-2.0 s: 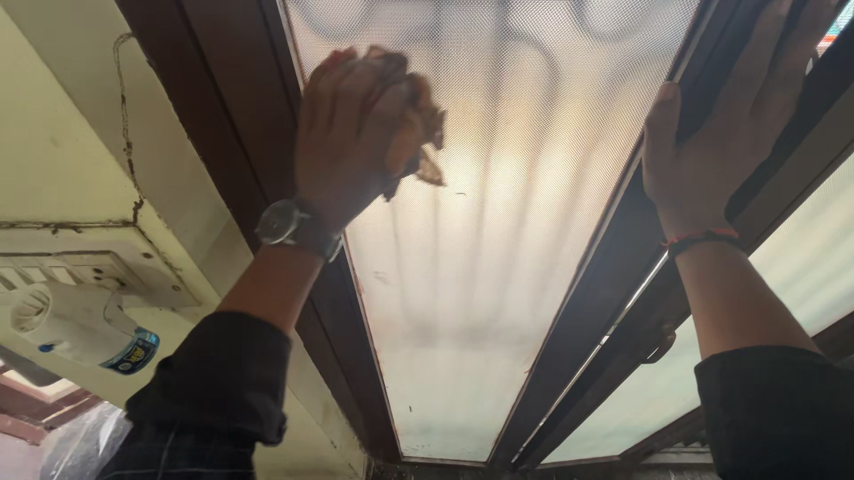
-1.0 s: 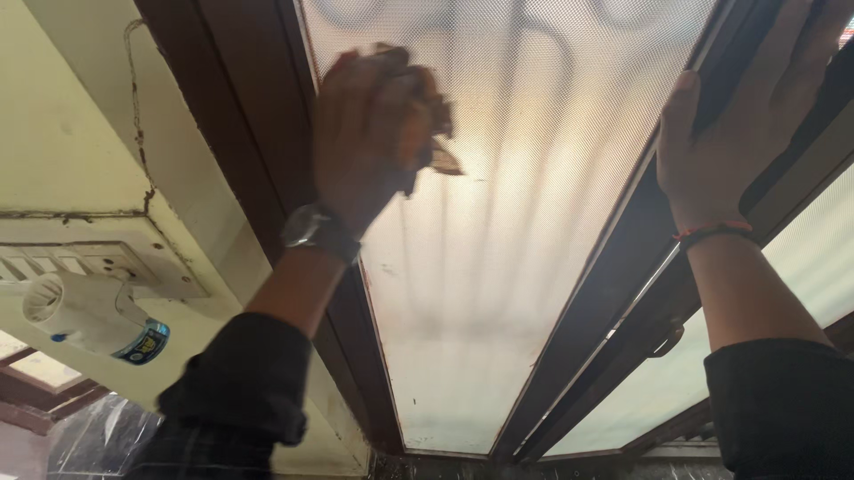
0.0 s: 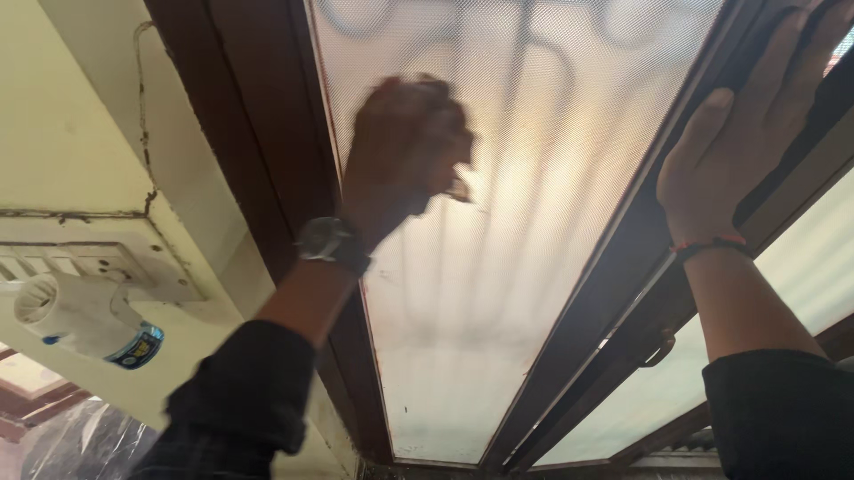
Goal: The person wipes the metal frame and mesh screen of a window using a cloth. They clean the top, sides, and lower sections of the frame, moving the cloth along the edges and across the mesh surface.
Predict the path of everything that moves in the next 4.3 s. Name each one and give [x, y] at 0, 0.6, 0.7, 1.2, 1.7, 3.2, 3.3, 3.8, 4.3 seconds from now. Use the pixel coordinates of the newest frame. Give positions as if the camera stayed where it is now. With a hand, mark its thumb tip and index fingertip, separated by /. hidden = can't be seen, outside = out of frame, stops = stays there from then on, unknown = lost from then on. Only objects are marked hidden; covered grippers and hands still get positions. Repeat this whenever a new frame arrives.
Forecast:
orange cleaning cloth: [430, 139] [628, 156] [619, 157] [379, 187] [569, 256] [608, 141] [634, 145] [382, 136] [604, 149]
left hand: [454, 150]/[452, 113] [654, 168]/[680, 135] [648, 176]/[670, 138] [390, 198]/[393, 175] [575, 277]/[606, 252] [632, 165]/[646, 122] [651, 159]/[687, 121] [417, 141]/[411, 116] [614, 157]/[634, 124]
right hand: [726, 93]/[794, 23] [743, 99]/[814, 24] [745, 100]/[812, 27] [730, 98]/[797, 32] [734, 104]/[803, 32] [741, 103]/[805, 35] [745, 102]/[805, 33] [729, 107]/[790, 42] [732, 106]/[792, 40]

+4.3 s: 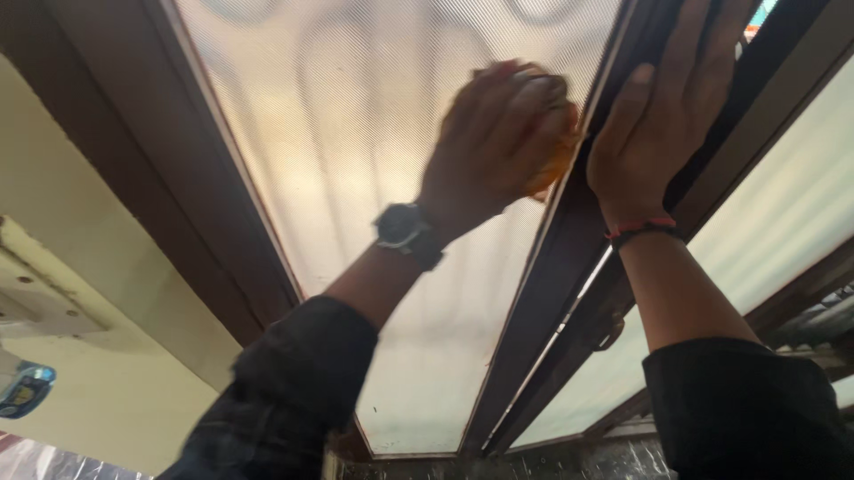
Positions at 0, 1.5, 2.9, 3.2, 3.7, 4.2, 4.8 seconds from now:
orange cleaning cloth: [534, 129] [330, 129] [477, 144] [339, 130] [364, 135] [388, 177] [334, 196]
left hand: [545, 137]/[559, 102] [348, 129]/[325, 92] [498, 155]/[494, 120] [374, 145]/[356, 106] [390, 146]/[365, 100] [405, 191]/[398, 151] [364, 219]/[356, 179]

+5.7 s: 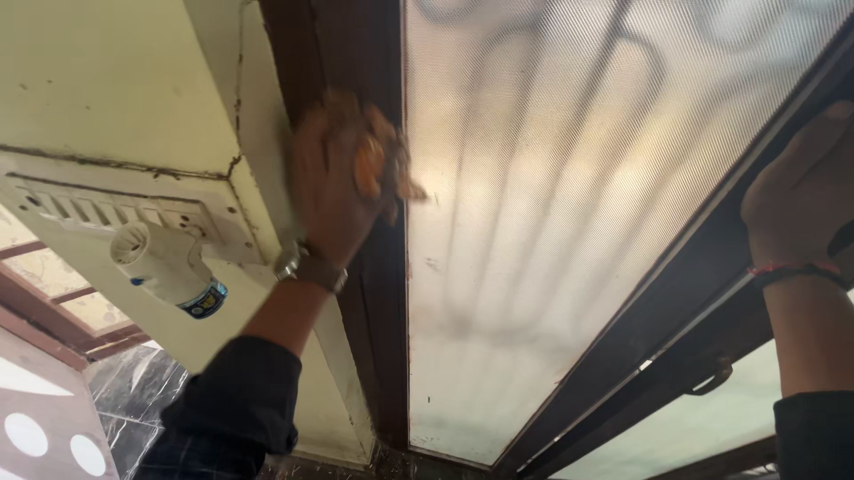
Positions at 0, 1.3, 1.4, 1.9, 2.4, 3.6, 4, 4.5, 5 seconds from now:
orange cleaning cloth: [371, 157] [407, 186] [394, 213] [510, 229] [519, 242] [663, 275] [806, 304] outside outside
brown-framed frosted window panel with handle: [750, 380] [750, 380] [750, 380] [750, 380] [750, 380] [750, 380] outside outside outside
left hand: [392, 149]/[360, 120] [428, 186]/[399, 155] [414, 207]/[372, 177] [539, 257]/[531, 232] [545, 266]/[537, 249] [682, 292]/[695, 249] [818, 322]/[837, 265] outside outside
right hand: [830, 134]/[807, 113] [830, 122]/[813, 105] [829, 120]/[815, 105] [827, 115]/outside [826, 124]/outside [850, 265]/outside [728, 370]/[722, 374] [757, 464]/[731, 457] outside

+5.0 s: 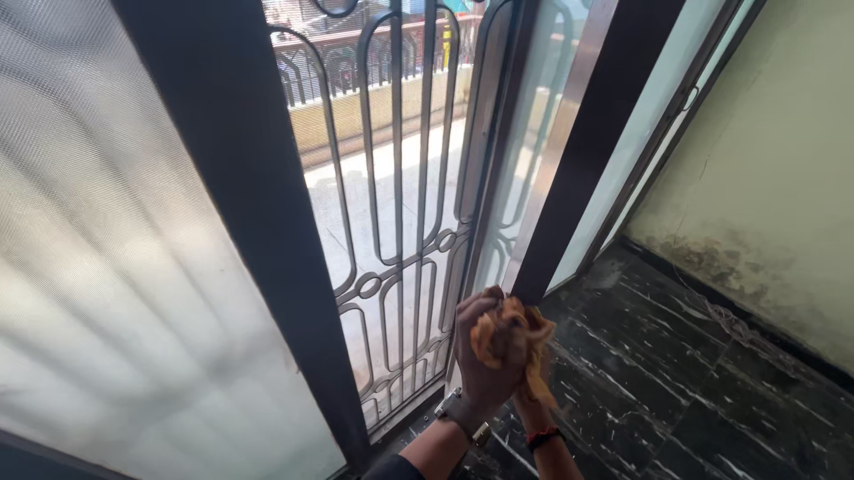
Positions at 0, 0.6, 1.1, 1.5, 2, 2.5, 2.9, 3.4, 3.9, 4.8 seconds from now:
orange cleaning cloth: [511, 340] [516, 356] [482, 359] [508, 325] [500, 308] [473, 338] [470, 365] [477, 350] [485, 326] [489, 315]
brown-framed frosted window panel with handle: [527, 213] [535, 209] [526, 211] [526, 204] [531, 216] [509, 227] [521, 244] [511, 243] [503, 240] [513, 229]
left hand: [517, 329]/[493, 303] [520, 342]/[505, 325] [484, 345]/[483, 342] [506, 315]/[495, 307] [508, 296]/[499, 295] [475, 327]/[469, 316] [472, 354]/[464, 346] [482, 346]/[466, 331] [491, 326]/[473, 308] [497, 306]/[485, 295]
right hand: [506, 346]/[516, 326] [527, 334]/[516, 329] [539, 327]/[520, 342] [527, 335]/[519, 333] [533, 328]/[516, 336] [527, 334]/[516, 332] [536, 331]/[512, 345] [540, 330]/[516, 355] [533, 327]/[517, 358] [538, 323]/[522, 348]

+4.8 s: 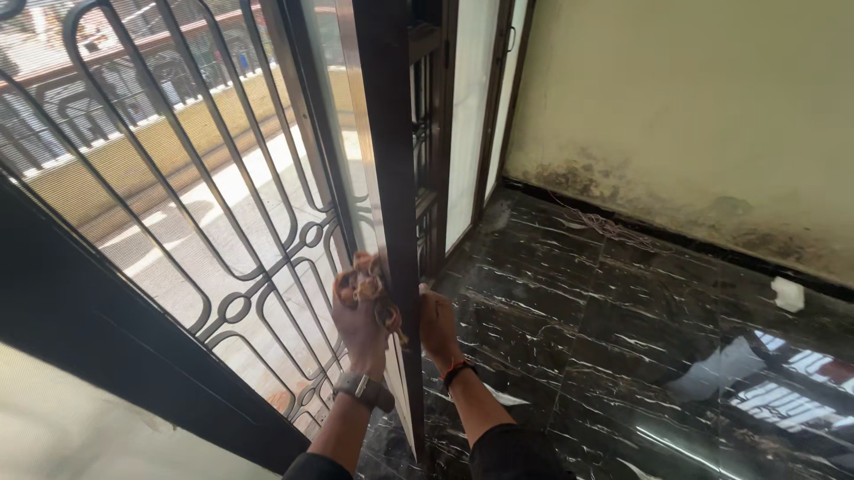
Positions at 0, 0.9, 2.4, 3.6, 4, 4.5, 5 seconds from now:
orange cleaning cloth: [367, 288] [376, 299] [395, 231] outside [446, 137] [436, 208] [429, 217]
brown-framed frosted window panel with handle: [380, 200] [379, 200] [405, 173] [451, 208] [435, 201] [421, 144] [434, 146]
left hand: [369, 278]/[362, 271] [377, 291]/[362, 283] [399, 223]/[378, 211] outside [476, 138]/[400, 109] [464, 209]/[407, 180] [452, 212]/[405, 185]
right hand: [425, 282]/[416, 310] [418, 264]/[404, 287] [438, 269]/[422, 274] [431, 214]/[456, 186] [419, 232]/[471, 186] [425, 239]/[435, 218] [427, 243]/[454, 200]

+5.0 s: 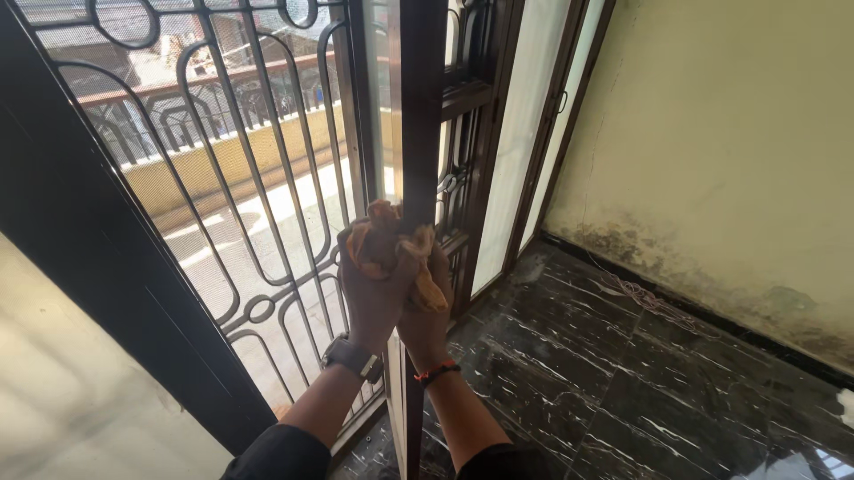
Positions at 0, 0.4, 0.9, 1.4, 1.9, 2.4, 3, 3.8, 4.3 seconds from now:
orange cleaning cloth: [392, 249] [398, 161] [396, 195] [392, 234] [403, 257] [408, 251] [407, 256] [418, 196] [421, 257]
brown-framed frosted window panel with handle: [407, 187] [421, 222] [423, 223] [417, 198] [419, 207] [424, 197] [423, 197] [424, 219] [424, 205]
left hand: [413, 247]/[375, 218] [419, 160]/[386, 140] [409, 189]/[384, 165] [404, 231]/[378, 207] [408, 240]/[396, 232] [418, 237]/[399, 218] [415, 242]/[397, 230] [424, 190]/[396, 178] [427, 251]/[401, 238]
right hand: [390, 273]/[421, 237] [405, 292]/[435, 265] [409, 292]/[437, 270] [403, 301]/[435, 269] [412, 294]/[445, 268] [404, 305]/[449, 276] [410, 300]/[448, 275] [404, 301]/[451, 271] [420, 295]/[450, 272]

